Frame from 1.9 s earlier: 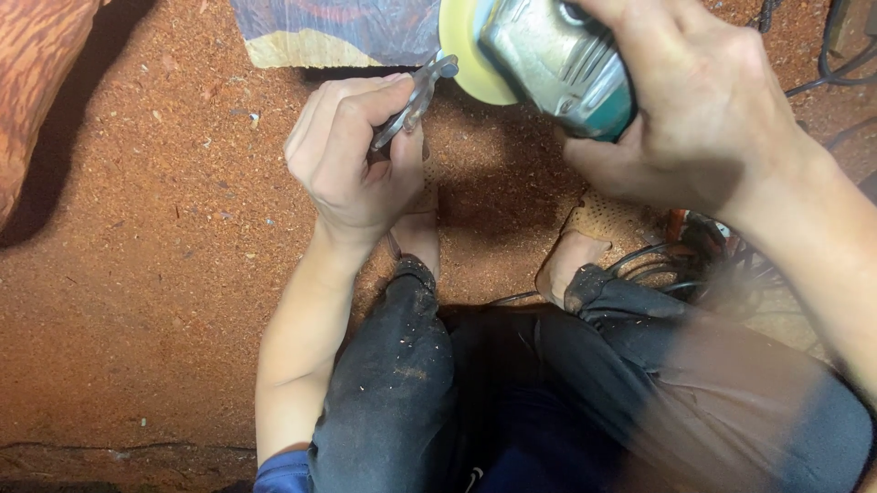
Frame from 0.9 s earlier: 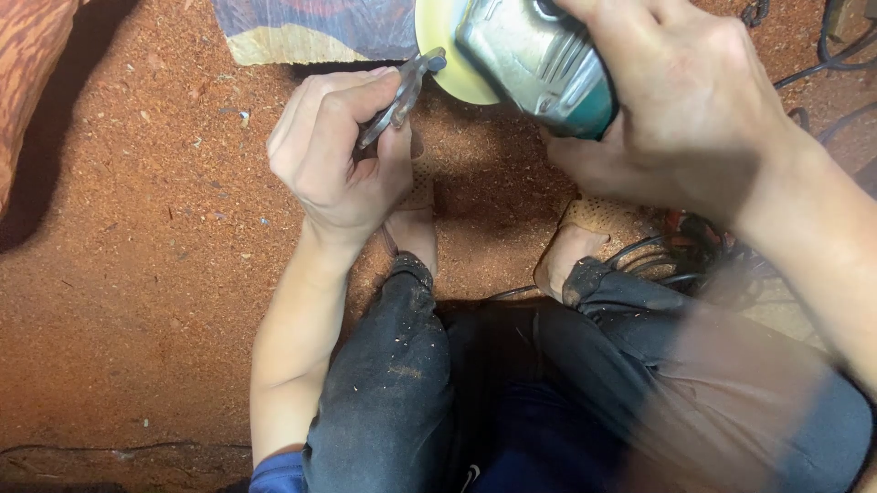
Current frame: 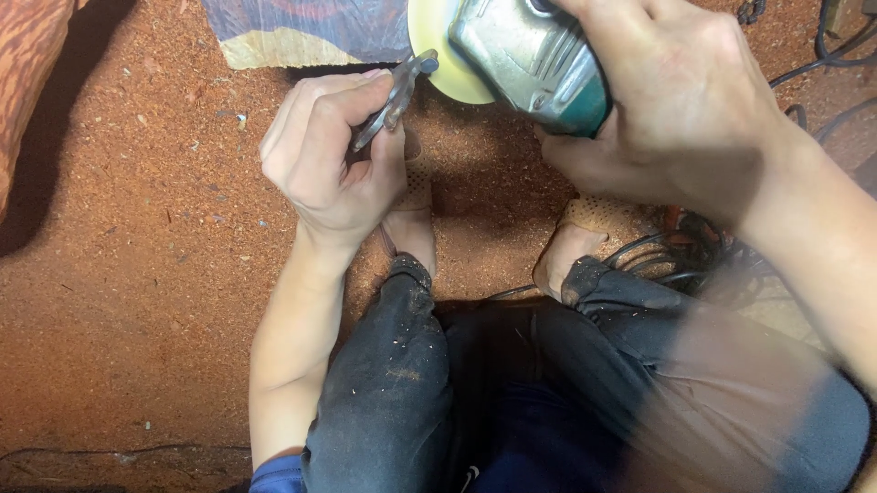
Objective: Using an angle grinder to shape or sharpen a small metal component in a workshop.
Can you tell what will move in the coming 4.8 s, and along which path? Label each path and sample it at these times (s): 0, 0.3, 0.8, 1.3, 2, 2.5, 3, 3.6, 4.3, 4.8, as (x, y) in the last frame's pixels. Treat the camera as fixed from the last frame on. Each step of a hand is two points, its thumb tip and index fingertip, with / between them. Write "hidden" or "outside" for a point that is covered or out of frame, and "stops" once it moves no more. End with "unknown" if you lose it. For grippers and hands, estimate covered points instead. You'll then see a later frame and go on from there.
teal and silver angle grinder with yellow disc: (519, 55) (519, 58) (529, 50) (554, 45) (518, 60) (530, 52) (665, 14) (634, 28) (531, 65) (531, 71)
left hand: (380, 109)/(387, 91) (384, 109)/(386, 90) (376, 108)/(386, 91) (375, 103)/(383, 91) (379, 110)/(386, 94) (379, 111)/(384, 92) (360, 99)/(372, 89) (375, 94)/(373, 98) (366, 100)/(378, 101) (375, 106)/(380, 100)
right hand: (564, 119)/(551, 5) (557, 128)/(542, 5) (574, 119)/(571, 13) (593, 117)/(597, 2) (560, 137)/(543, 3) (567, 123)/(559, 5) (642, 86)/outside (630, 130)/outside (577, 143)/outside unknown

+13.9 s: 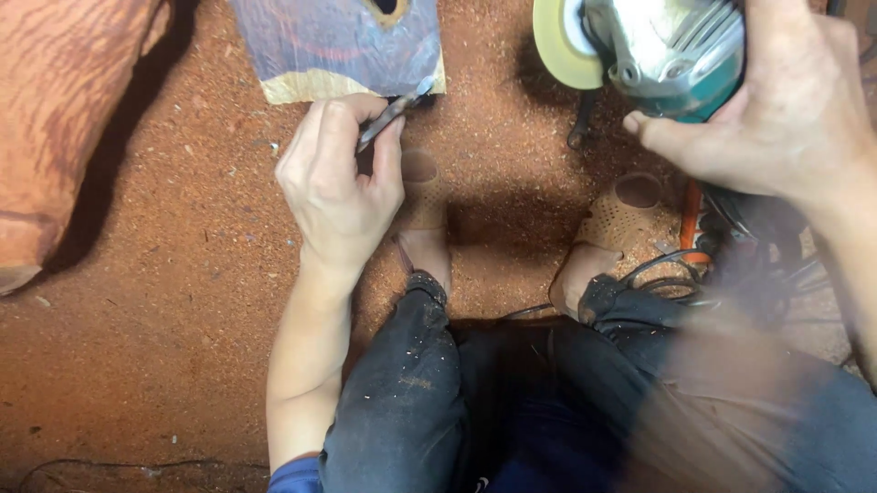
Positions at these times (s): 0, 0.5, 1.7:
teal and silver angle grinder with yellow disc: (658, 48) (614, 47) (527, 82)
left hand: (388, 110)/(379, 106) (395, 105)/(389, 108) (386, 117)/(402, 107)
right hand: (643, 120)/outside (618, 147)/outside (571, 152)/(548, 27)

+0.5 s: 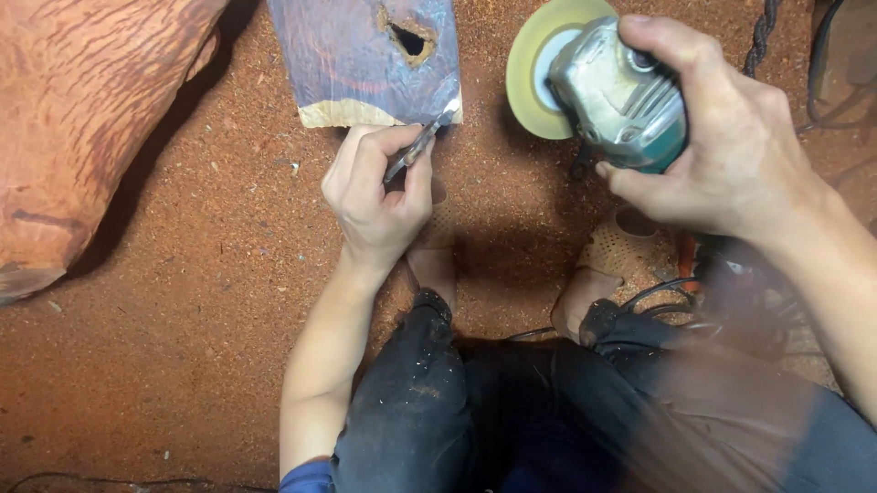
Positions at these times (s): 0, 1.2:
teal and silver angle grinder with yellow disc: (614, 92) (537, 119)
right hand: (618, 178)/(638, 26) (576, 180)/(556, 73)

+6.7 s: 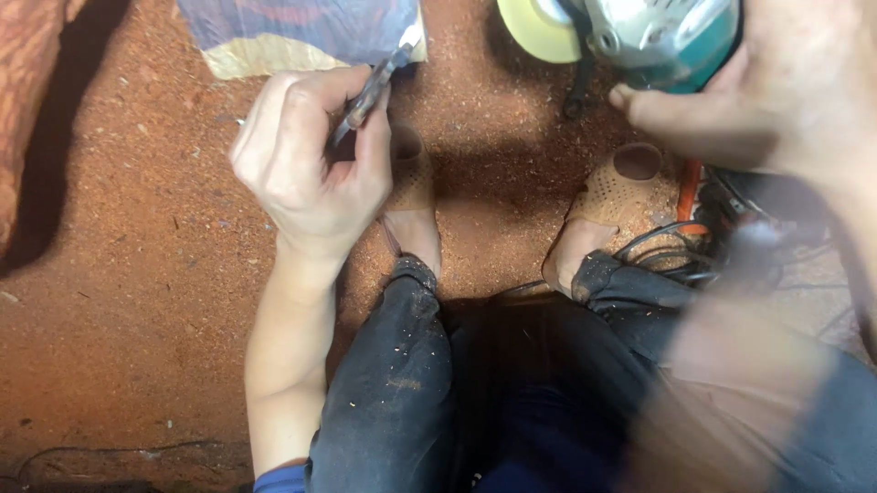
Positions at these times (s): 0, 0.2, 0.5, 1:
small metal drill bit: (371, 92) (353, 100) (360, 100) (366, 107)
teal and silver angle grinder with yellow disc: (644, 33) (633, 26) (627, 18) (577, 51)
right hand: (629, 86)/(701, 5) (639, 111)/outside (629, 134)/outside (602, 136)/outside

